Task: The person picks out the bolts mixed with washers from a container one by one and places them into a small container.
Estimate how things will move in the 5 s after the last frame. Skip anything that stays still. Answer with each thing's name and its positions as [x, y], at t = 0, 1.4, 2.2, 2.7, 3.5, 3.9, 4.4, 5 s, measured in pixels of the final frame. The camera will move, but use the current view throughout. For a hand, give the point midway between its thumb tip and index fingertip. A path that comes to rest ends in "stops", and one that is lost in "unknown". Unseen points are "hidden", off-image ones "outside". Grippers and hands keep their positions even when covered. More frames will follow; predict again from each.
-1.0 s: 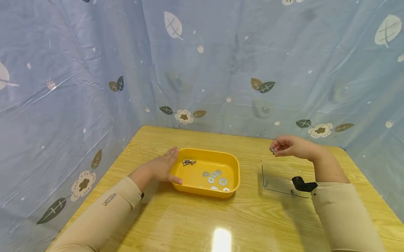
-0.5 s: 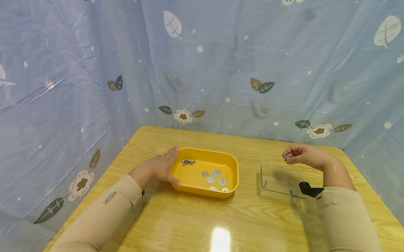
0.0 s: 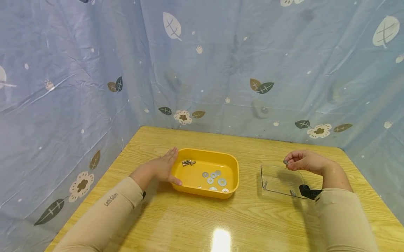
small silver bolt: [285, 162] [269, 182] stops
right hand: [290, 165] [287, 173] [256, 150] [222, 149] [195, 159] [195, 166] [196, 168] [193, 167]

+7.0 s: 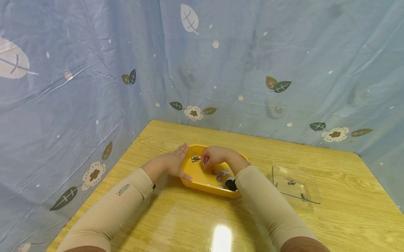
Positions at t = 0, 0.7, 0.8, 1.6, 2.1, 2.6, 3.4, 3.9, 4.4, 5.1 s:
small silver bolt: [205, 162] [216, 149] [221, 148] [257, 144] [276, 147] [295, 157] [302, 168] [300, 171] [286, 191] [286, 191]
right hand: [205, 167] [218, 153] [222, 150] [258, 147] [278, 149] [295, 159] [300, 170] [299, 171] [299, 172] [295, 162]

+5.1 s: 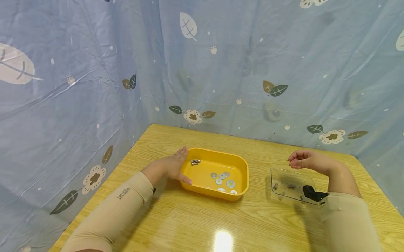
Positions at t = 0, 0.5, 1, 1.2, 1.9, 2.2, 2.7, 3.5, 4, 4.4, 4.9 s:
small silver bolt: [196, 163] [196, 163] [196, 163] [196, 163] [196, 163] [196, 163] [196, 163] [196, 163] [194, 165] [194, 164] [189, 173]
right hand: [293, 164] [271, 153] [240, 149] [229, 147] [205, 155] [202, 159] [201, 164] [201, 167] [200, 170] [199, 169] [196, 171]

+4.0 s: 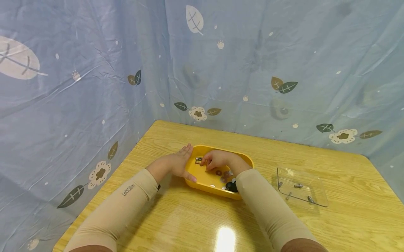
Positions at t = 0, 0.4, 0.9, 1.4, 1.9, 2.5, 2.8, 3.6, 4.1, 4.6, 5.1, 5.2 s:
small silver bolt: [199, 163] [199, 162] [193, 171] [195, 174] [200, 170] [202, 169] [200, 174] [201, 170] [201, 168] [201, 166] [198, 176] [199, 178]
right hand: [205, 169] [204, 167] [201, 169] [197, 177] [204, 171] [205, 171] [202, 174] [206, 172] [200, 167] [202, 169] [199, 172] [198, 172]

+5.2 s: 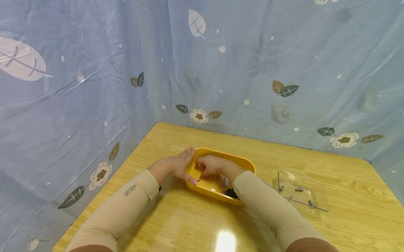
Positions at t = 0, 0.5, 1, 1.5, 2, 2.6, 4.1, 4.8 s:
small silver bolt: [199, 180] [208, 186] [208, 186] [207, 186] [209, 187] [207, 171] [229, 149] [280, 156]
right hand: [199, 175] [203, 177] [210, 184] [211, 190] [212, 188] [210, 171] [230, 152] [281, 159]

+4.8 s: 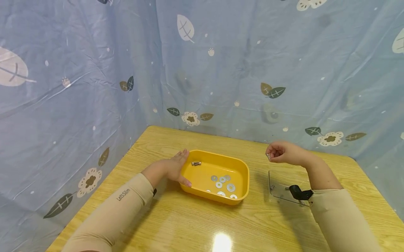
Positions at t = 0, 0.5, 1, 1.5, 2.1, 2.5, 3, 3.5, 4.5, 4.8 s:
small silver bolt: [269, 156] [285, 169] [285, 175] [287, 177] [280, 188] stops
right hand: [270, 159] [287, 172] [289, 179] [291, 180] [288, 176] [284, 166] [266, 149] [229, 147] [200, 166] [201, 168]

